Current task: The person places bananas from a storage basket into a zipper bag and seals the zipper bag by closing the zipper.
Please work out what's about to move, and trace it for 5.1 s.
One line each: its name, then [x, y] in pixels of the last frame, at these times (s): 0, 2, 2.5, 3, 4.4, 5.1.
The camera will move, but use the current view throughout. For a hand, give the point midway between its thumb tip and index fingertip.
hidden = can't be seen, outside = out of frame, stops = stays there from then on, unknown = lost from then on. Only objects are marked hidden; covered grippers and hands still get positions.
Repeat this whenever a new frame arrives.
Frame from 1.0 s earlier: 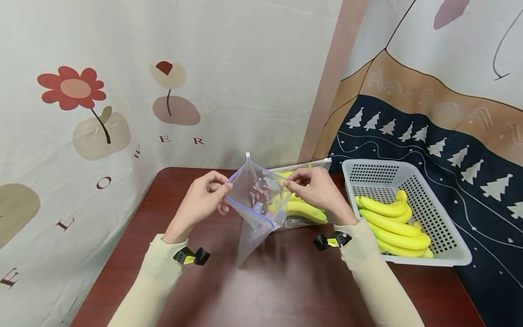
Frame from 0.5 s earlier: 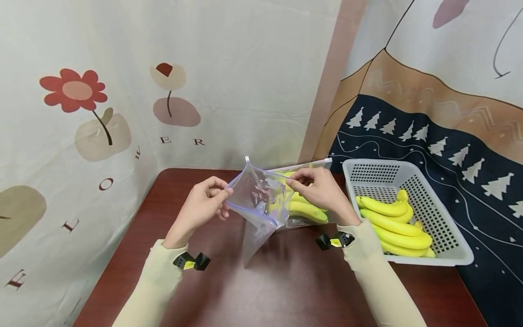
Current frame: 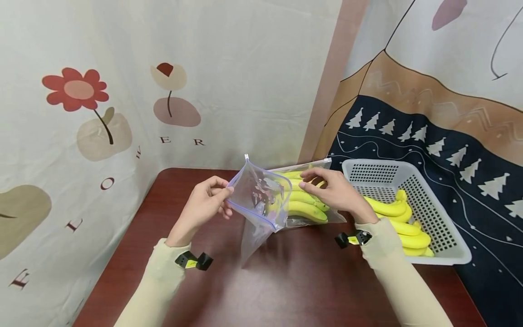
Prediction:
bunch of bananas: [390, 208] [380, 204] [378, 201] hidden [373, 182] [363, 173]
right hand: [294, 182] [379, 209] [375, 207] unknown

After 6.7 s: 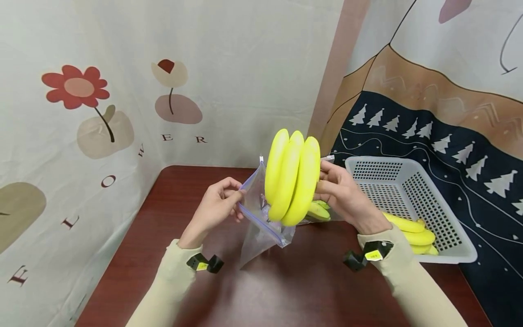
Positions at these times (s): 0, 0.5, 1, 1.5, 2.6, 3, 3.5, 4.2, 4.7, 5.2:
clear zipper bag with purple seal: [260, 223] [249, 232] [244, 232] [260, 197] [260, 185] [261, 192] [258, 198] [254, 215] [256, 206] [261, 211]
bunch of bananas: [292, 177] [274, 196] [268, 211] [268, 214] [265, 213] [267, 201] [265, 203] [244, 232] [260, 226] [270, 233]
left hand: [237, 193] [240, 194] [240, 191] [240, 190] [249, 200] [255, 212] [258, 209] [231, 185] [223, 181] [223, 179]
right hand: [300, 174] [280, 186] [271, 207] [269, 210] [267, 214] [269, 205] [267, 198] [283, 210] [265, 204] [274, 206]

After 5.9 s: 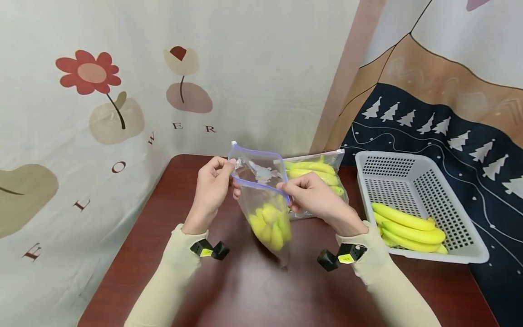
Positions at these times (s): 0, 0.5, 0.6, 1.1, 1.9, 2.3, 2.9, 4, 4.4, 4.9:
bunch of bananas: [409, 226] [409, 226] [409, 226] [409, 226] [409, 226] [409, 226] [409, 226] [399, 222] [398, 213] [392, 198]
left hand: [228, 167] [245, 177] [245, 177] [230, 173] [230, 180] [228, 180] [228, 180] [231, 181] stops
right hand: [277, 200] [287, 176] [288, 174] [296, 187] [303, 185] [339, 188] [378, 209] [398, 224] [394, 212] [387, 198]

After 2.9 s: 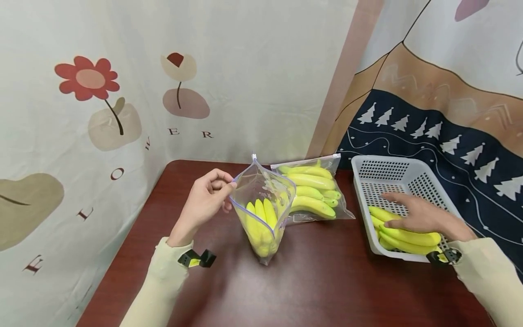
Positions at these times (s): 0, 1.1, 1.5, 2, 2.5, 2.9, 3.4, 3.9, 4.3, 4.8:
clear zipper bag with purple seal: [263, 211] [263, 210] [263, 210] [263, 210] [263, 210] [265, 210] [265, 210] [262, 212] [262, 219] [263, 226]
bunch of bananas: [261, 225] [262, 225] [262, 225] [262, 225] [262, 225] [263, 225] [264, 226] [263, 226] [261, 233] [263, 242]
bunch of bananas: [402, 229] [398, 223] [396, 213] [391, 198] [379, 181] [376, 167] [343, 163] [306, 164] [283, 181] [269, 190]
left hand: [227, 184] [231, 185] [232, 185] [232, 185] [232, 186] [235, 186] stops
right hand: [375, 211] [395, 226] [390, 214] [383, 200] [370, 189] [359, 171] [330, 163] [303, 166] [282, 179] [268, 188]

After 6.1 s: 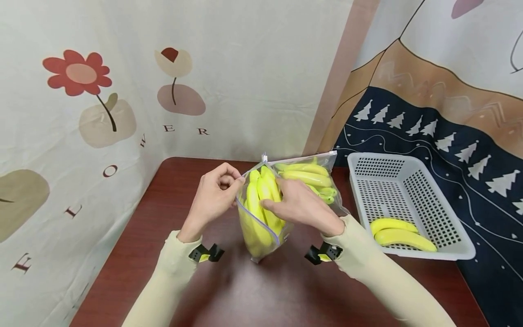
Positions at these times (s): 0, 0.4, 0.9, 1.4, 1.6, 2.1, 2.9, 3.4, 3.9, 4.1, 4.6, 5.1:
bunch of bananas: [264, 202] [260, 211] stops
single banana: [394, 224] [394, 224] [394, 224] [394, 224] [394, 224] [394, 224] [394, 224] [385, 223] [387, 224] [386, 224] [385, 224] [392, 211]
right hand: [260, 200] [261, 196] [284, 186] [277, 192] [281, 193] [317, 188] [355, 205] [381, 228] [380, 230] [380, 230] [380, 228] [377, 208]

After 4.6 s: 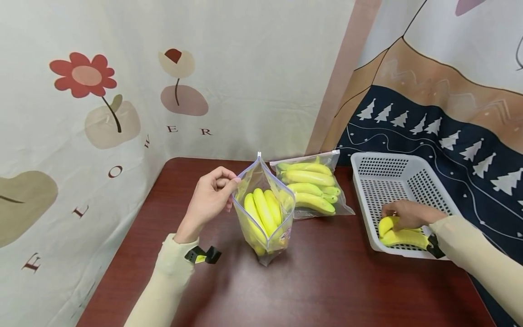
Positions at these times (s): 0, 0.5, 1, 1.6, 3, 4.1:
single banana: [390, 223] [397, 209] [394, 195] [367, 181] [274, 189] [274, 204]
right hand: [384, 227] [381, 207] [378, 186] [355, 168] [262, 180] [286, 179]

